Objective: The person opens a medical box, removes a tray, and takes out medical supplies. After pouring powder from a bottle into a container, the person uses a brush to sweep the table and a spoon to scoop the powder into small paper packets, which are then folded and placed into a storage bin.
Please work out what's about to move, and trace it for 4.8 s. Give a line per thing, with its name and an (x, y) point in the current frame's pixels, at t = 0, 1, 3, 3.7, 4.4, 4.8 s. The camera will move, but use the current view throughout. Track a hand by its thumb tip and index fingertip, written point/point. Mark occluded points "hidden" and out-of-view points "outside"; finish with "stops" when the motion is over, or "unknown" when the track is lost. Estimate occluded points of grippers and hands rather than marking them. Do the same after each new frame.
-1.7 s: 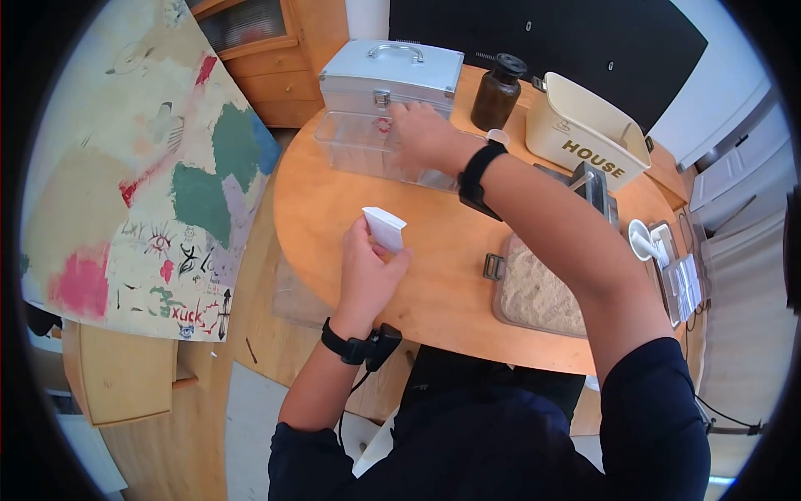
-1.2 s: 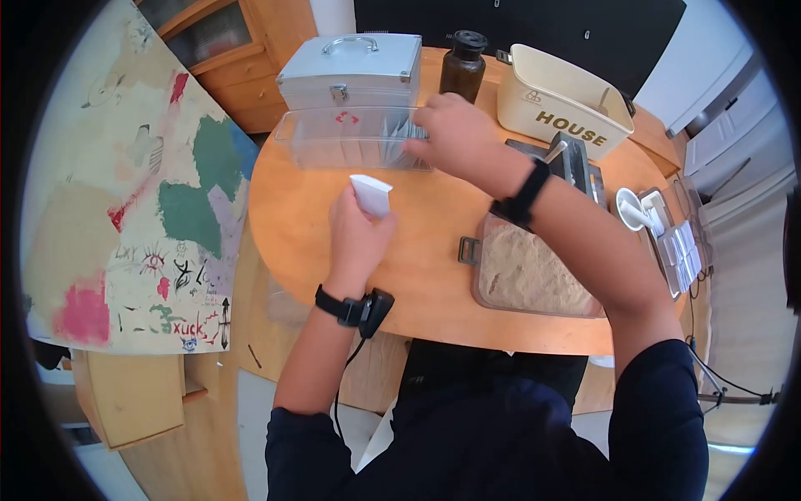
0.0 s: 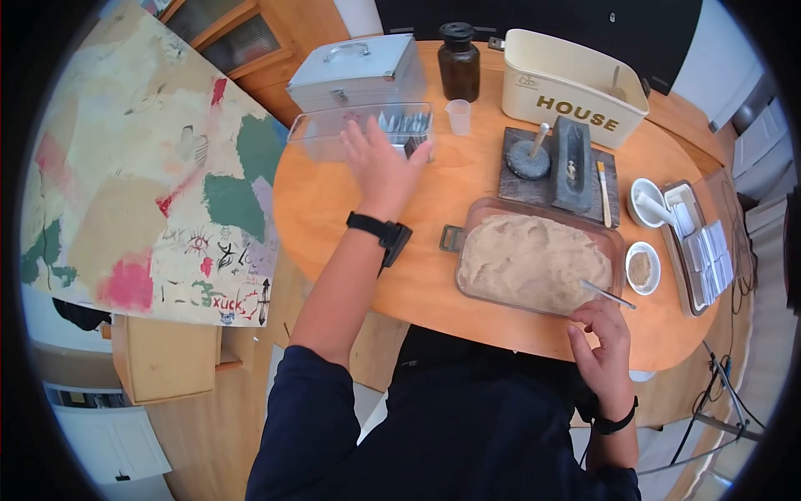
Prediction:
white paper packet: hidden hidden hidden hidden (683, 164) (600, 246)
left hand: (422, 147)/(367, 118) (452, 164)/(458, 159) unknown
right hand: (573, 330)/(576, 320) (632, 310)/(638, 306) (703, 278)/(700, 275) (678, 183)/(671, 180) (693, 166)/(692, 165) (627, 240)/(619, 234)

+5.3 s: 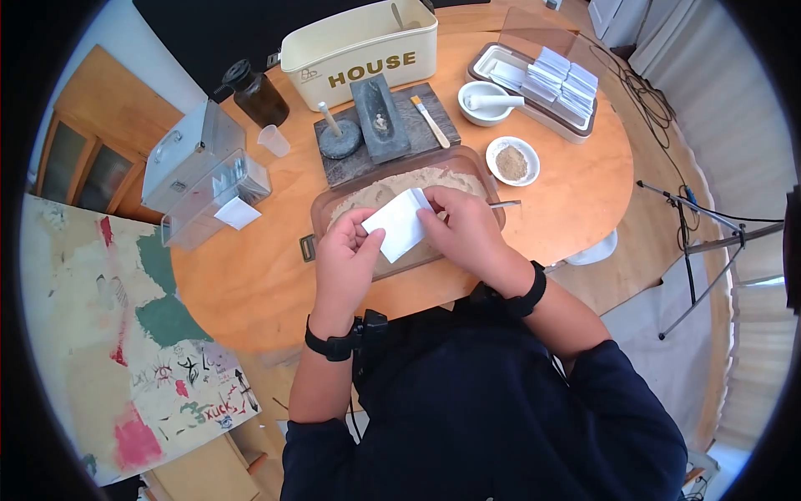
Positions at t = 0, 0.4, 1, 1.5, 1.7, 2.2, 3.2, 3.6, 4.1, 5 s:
white paper packet: (399, 224) (409, 229) (402, 219) (352, 233) (331, 230) (340, 223) (370, 223) (327, 227) (318, 197) (331, 204)
metal spoon: (504, 204) (504, 204) (504, 204) (479, 208) (467, 205) (432, 206) (402, 202) (385, 216) (384, 214) (422, 198)
left hand: (382, 230)/(377, 213) (413, 254)/(394, 201) (399, 245)/(383, 201) (352, 257)/(332, 218) (339, 255)/(316, 220) (342, 249)/(323, 208) (373, 249)/(351, 211) (335, 250)/(308, 217) (320, 221)/(303, 183) (329, 227)/(319, 186)
right hand: (419, 215)/(422, 199) (418, 224)/(417, 224) (438, 211)/(435, 202) (503, 201)/(505, 197) (491, 198)/(490, 194) (458, 192)/(450, 188) (442, 190)/(430, 188) (421, 194)/(411, 191) (418, 199)/(409, 196) (452, 187)/(446, 186)

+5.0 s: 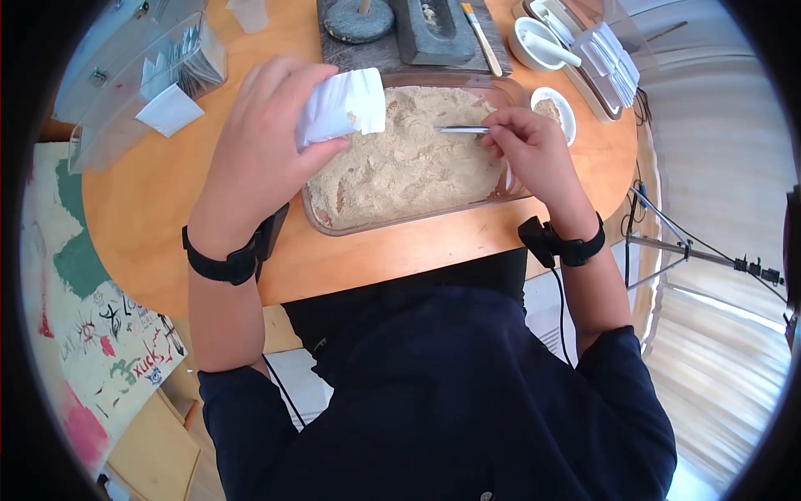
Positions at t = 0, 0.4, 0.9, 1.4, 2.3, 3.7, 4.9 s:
white paper packet: (343, 106) (350, 117) (354, 112) (317, 62) (463, 118) (430, 200) hidden
metal spoon: (464, 129) (471, 125) (397, 105) (519, 150) (510, 151) stops
left hand: (328, 142)/(332, 74) (335, 153)/(336, 88) (345, 153)/(340, 86) (373, 115)/(328, 42) (464, 155)/(440, 92) (441, 170)/(478, 168) (149, 125)/(146, 114)
right hand: (498, 125)/(488, 122) (510, 120)/(496, 116) (459, 103)/(450, 89) (567, 163)/(563, 153) (482, 138)/(477, 136) (457, 164)/(445, 166) (593, 189)/(592, 180)

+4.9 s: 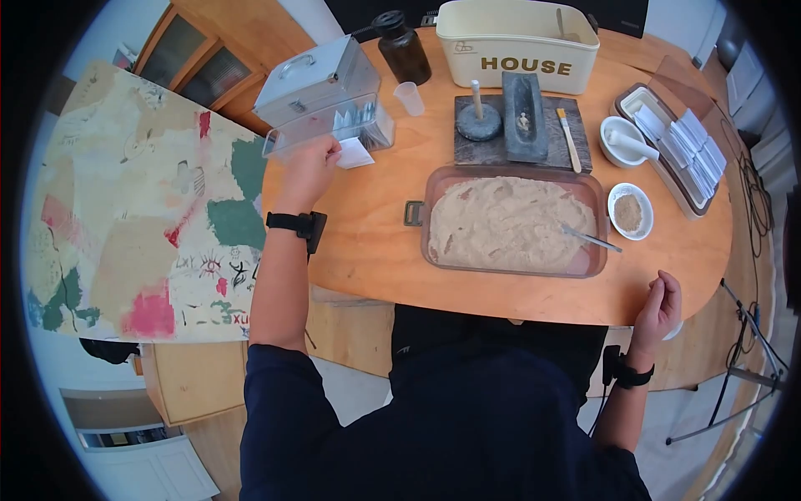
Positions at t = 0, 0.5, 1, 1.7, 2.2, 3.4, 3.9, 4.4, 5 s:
left hand: (335, 156)/(335, 148) (348, 154)/(339, 141) (357, 160)/(336, 169) (370, 160)/(352, 170) (366, 136)/(374, 150) (374, 142)/(380, 155) stops
right hand: (659, 282)/(659, 273) (655, 282)/(653, 274) (653, 281)/(652, 272) (652, 278)/(650, 271) (649, 273)/(645, 271) (635, 254)/(638, 249) (617, 227)/(624, 216) (644, 244)/(652, 236) (640, 242)/(660, 210)

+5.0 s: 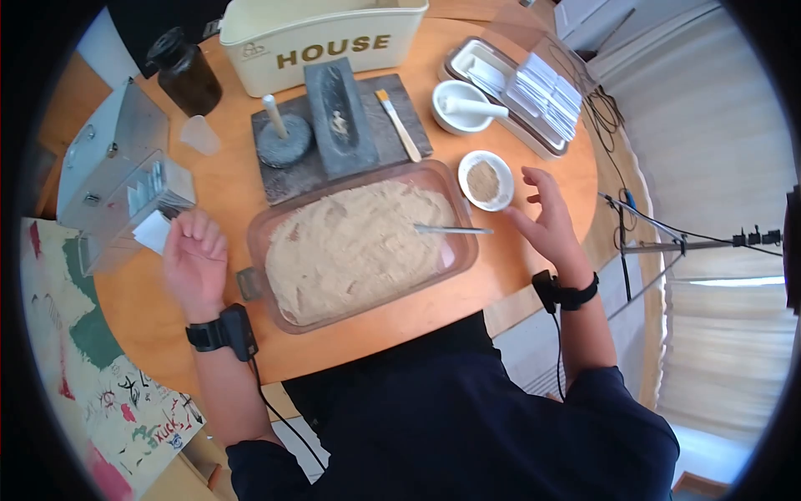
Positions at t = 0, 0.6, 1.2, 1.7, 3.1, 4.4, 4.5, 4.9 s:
white paper packet: hidden hidden hidden hidden hidden (489, 49) (479, 66) (357, 148)
small white bowl of powder: (486, 180) (486, 180) (491, 166) stops
left hand: (172, 221)/(183, 235) (175, 221)/(186, 234) (175, 223)/(185, 237) (173, 226)/(183, 238) (253, 184)/(249, 184) (274, 246)/(265, 220) (311, 233)/(290, 179) (368, 195)/(329, 82)
right hand: (509, 209)/(523, 170) (487, 215)/(497, 149) (486, 197)/(501, 140) (511, 208)/(513, 207) (520, 208)/(516, 209) (509, 46)/(509, 48) (499, 61)/(492, 67) (385, 122)/(375, 136)

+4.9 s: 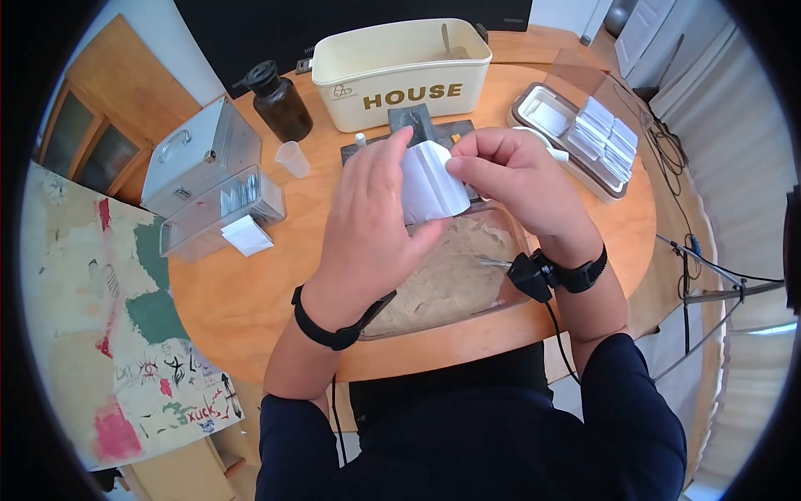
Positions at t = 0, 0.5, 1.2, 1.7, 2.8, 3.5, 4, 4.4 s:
white paper packet: (432, 183) (427, 189) (425, 190) (425, 189) (424, 192) (413, 214) (429, 230) (367, 130)
left hand: (439, 222)/(410, 129) (428, 220)/(414, 156) (426, 222)/(412, 157) (427, 222)/(413, 154) (428, 217)/(420, 162) (421, 246)/(406, 191) (433, 265)/(424, 210) (369, 164)/(358, 112)
right hand: (453, 163)/(446, 174) (445, 181)/(447, 189) (446, 188)/(442, 186) (440, 194)/(443, 198) (469, 161)/(472, 169) (579, 212)/(575, 215) (549, 250)/(549, 242) (583, 232)/(581, 228)

